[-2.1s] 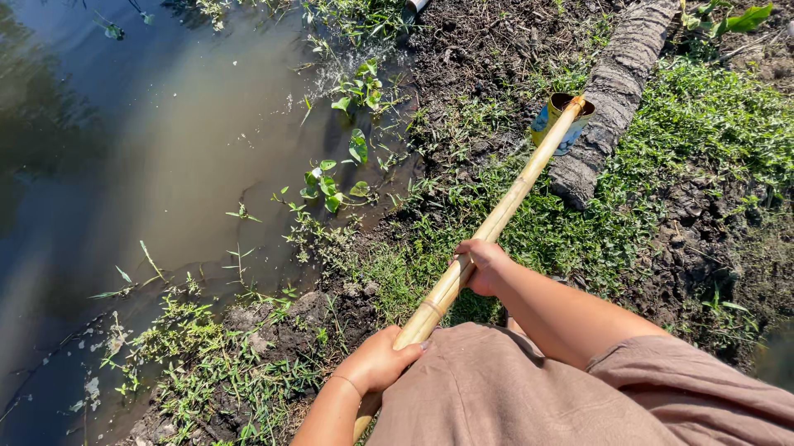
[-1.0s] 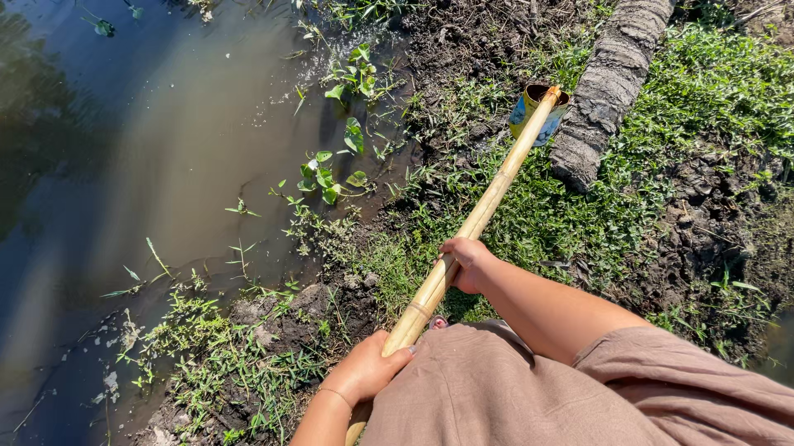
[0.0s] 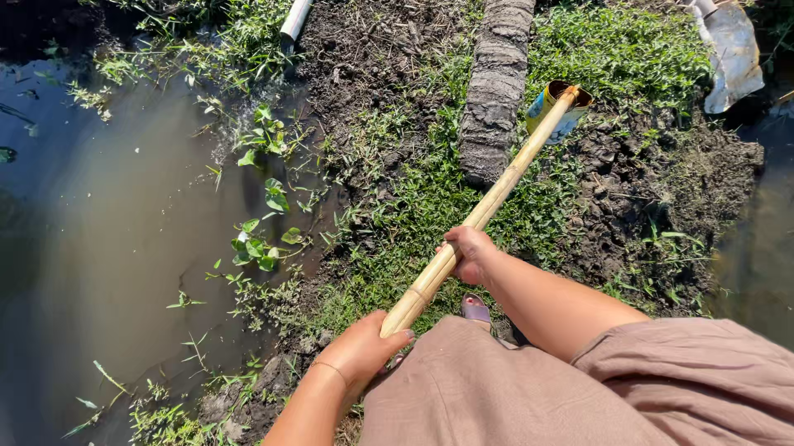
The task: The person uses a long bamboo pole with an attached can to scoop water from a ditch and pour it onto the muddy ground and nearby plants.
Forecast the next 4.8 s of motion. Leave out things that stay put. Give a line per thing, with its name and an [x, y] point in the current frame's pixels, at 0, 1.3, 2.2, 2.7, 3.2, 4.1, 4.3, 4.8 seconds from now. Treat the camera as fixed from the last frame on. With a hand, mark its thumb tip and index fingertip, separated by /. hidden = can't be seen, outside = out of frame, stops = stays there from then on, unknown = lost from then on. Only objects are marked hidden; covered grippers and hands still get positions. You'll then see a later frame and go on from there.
bamboo pole with attached can: [457, 245] [588, 153] [568, 83] [572, 63] [569, 50] [580, 54] [592, 42] [599, 32]
left hand: [410, 335]/[398, 333] [529, 191]/[504, 190] [502, 90]/[479, 98] [510, 63]/[488, 71] [510, 59]/[490, 67] [518, 52]/[495, 57] [534, 40]/[510, 45] [546, 28]/[521, 34]
right hand: [446, 235]/[451, 237] [567, 155]/[565, 162] [554, 94]/[551, 104] [554, 76]/[552, 86] [554, 63]/[552, 72] [564, 66]/[559, 77] [574, 57]/[572, 67] [578, 49]/[577, 57]

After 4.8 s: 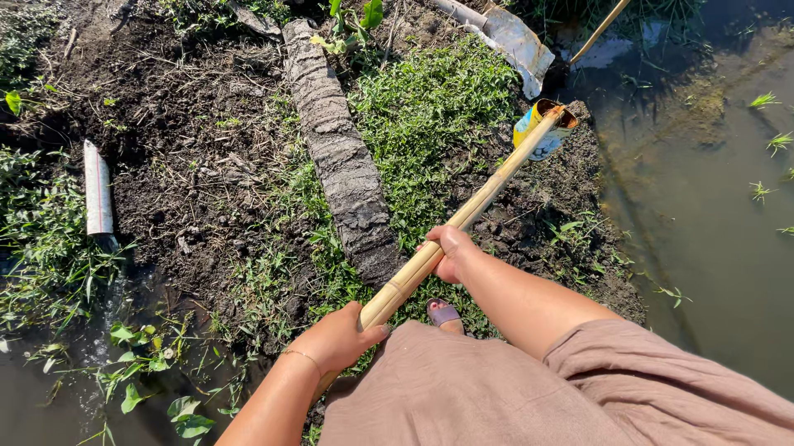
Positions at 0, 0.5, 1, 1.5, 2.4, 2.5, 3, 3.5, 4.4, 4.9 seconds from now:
bamboo pole with attached can: [442, 240] [440, 230] [457, 214] [455, 205] [437, 220] [436, 219] [434, 222] [436, 229] [440, 226] [443, 225]
left hand: [387, 332]/[362, 325] [391, 317]/[366, 310] [409, 289]/[385, 285] [433, 254]/[412, 250] [418, 272]/[410, 261] [416, 272]/[407, 259] [415, 274]/[406, 262] [415, 280]/[405, 271] [433, 283]/[420, 272] [438, 284]/[423, 274]
right hand: [429, 234]/[432, 237] [427, 224]/[428, 229] [444, 205]/[448, 209] [443, 196]/[445, 199] [423, 211]/[425, 215] [420, 209]/[422, 212] [419, 214]/[420, 220] [420, 223]/[419, 229] [427, 221]/[428, 226] [429, 218]/[430, 224]

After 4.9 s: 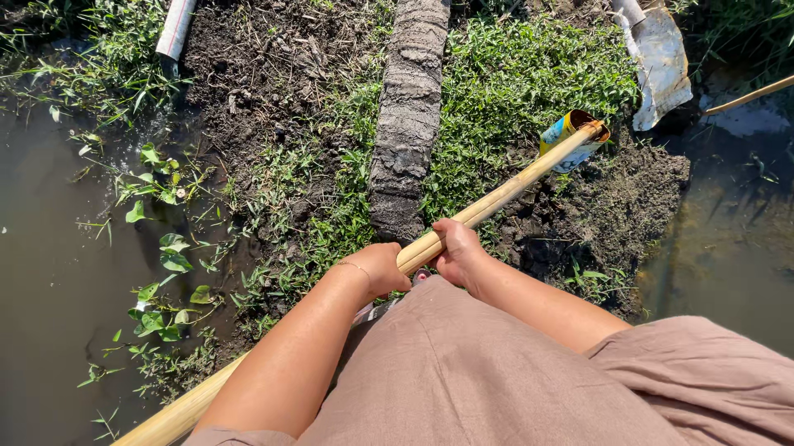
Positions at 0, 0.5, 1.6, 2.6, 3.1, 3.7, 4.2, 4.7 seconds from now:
bamboo pole with attached can: [444, 234] [443, 237] [435, 252] [311, 275] [181, 326] [74, 395] outside [11, 417]
left hand: [405, 289]/[399, 271] [404, 294]/[400, 274] [350, 336]/[347, 318] outside/[269, 416] outside/[202, 445] outside outside [34, 421]/[30, 427]
right hand: [437, 219]/[436, 225] [435, 224]/[432, 230] [430, 234]/[437, 239] [313, 253]/[324, 254] [206, 298]/[211, 295] [262, 269]/[268, 264] [322, 246]/[330, 241] [335, 270]/[345, 265]

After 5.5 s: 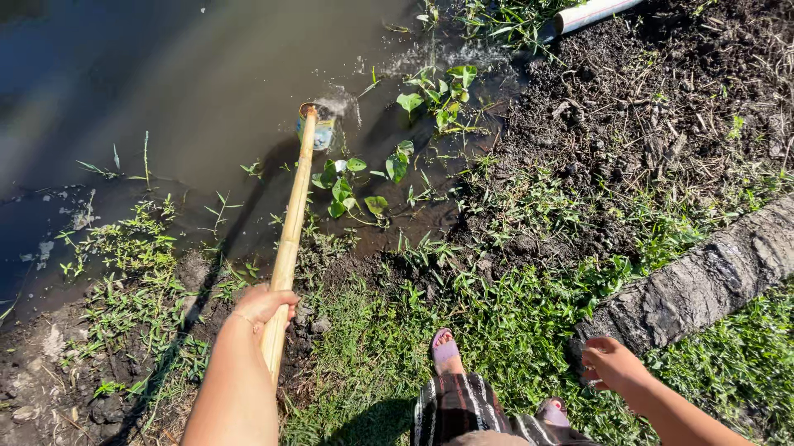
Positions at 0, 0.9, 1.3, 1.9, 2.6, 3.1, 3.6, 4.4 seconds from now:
bamboo pole with attached can: [292, 233] [510, 297] [561, 332] [569, 341] [586, 299] [590, 326] [603, 323] [600, 326]
left hand: [296, 298]/[293, 300] outside/[418, 438] outside/[440, 440] outside/[458, 443] [567, 348]/[557, 345] [573, 369]/[560, 366] [580, 367]/[576, 354] [581, 370]/[572, 365]
right hand: [585, 351]/[584, 346] [514, 292]/[499, 296] [534, 314]/[532, 315] [539, 312]/[537, 315] [564, 276]/[558, 279] [574, 303]/[566, 305] [583, 303]/[581, 303] [580, 306]/[577, 307]

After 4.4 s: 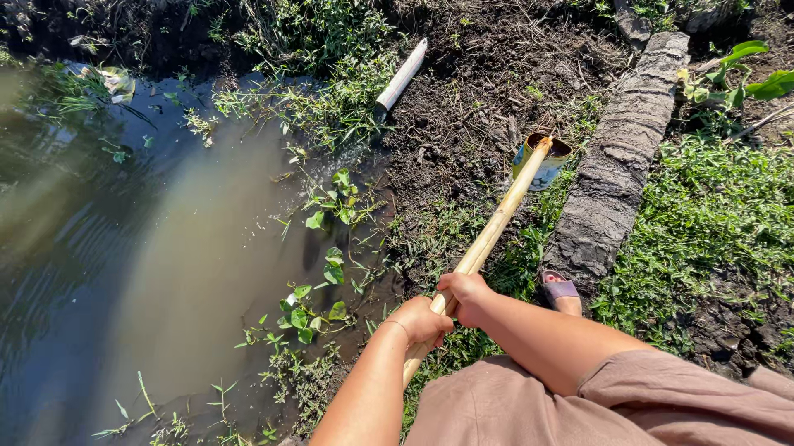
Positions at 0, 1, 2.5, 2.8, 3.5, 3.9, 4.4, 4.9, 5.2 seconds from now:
bamboo pole with attached can: [454, 286] [463, 303] [539, 262] [549, 237] [574, 139] [583, 100] [586, 87] [596, 77] [593, 92]
left hand: [450, 327]/[445, 328] [460, 351]/[456, 351] [547, 304]/[538, 303] [557, 275]/[548, 274] [581, 165]/[572, 167] [599, 119]/[593, 122] [606, 105]/[601, 109] [619, 104]/[608, 109] [619, 118]/[607, 122]
right hand: [439, 282]/[445, 282] [448, 294]/[453, 294] [522, 259]/[524, 262] [532, 233]/[533, 238] [558, 141]/[559, 148] [566, 106]/[566, 115] [567, 96]/[569, 103] [580, 87]/[581, 96] [575, 102]/[584, 107]

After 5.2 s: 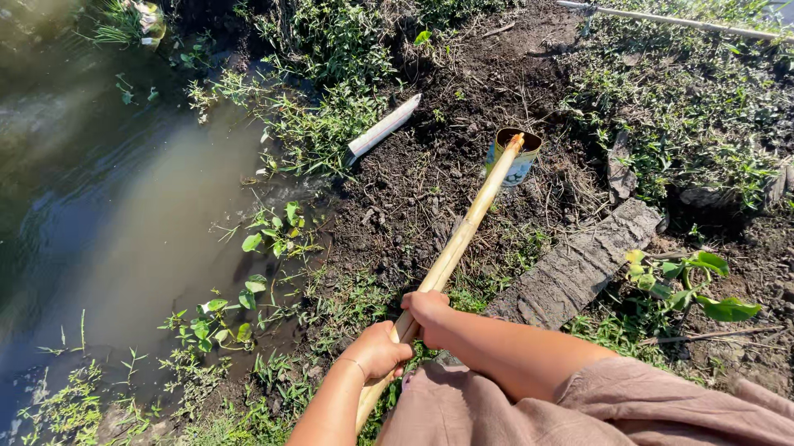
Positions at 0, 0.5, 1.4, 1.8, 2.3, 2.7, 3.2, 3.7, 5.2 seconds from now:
bamboo pole with attached can: [419, 301] [408, 312] stops
left hand: [410, 354]/[404, 346] [393, 364]/[393, 359] [389, 365]/[384, 365] [391, 368]/[386, 370] [388, 369]/[384, 372] [391, 368]/[386, 373] [393, 364]/[389, 365] [393, 364]/[390, 365] [395, 363]/[391, 358]
right hand: [403, 300]/[422, 302] [393, 311]/[399, 315] stops

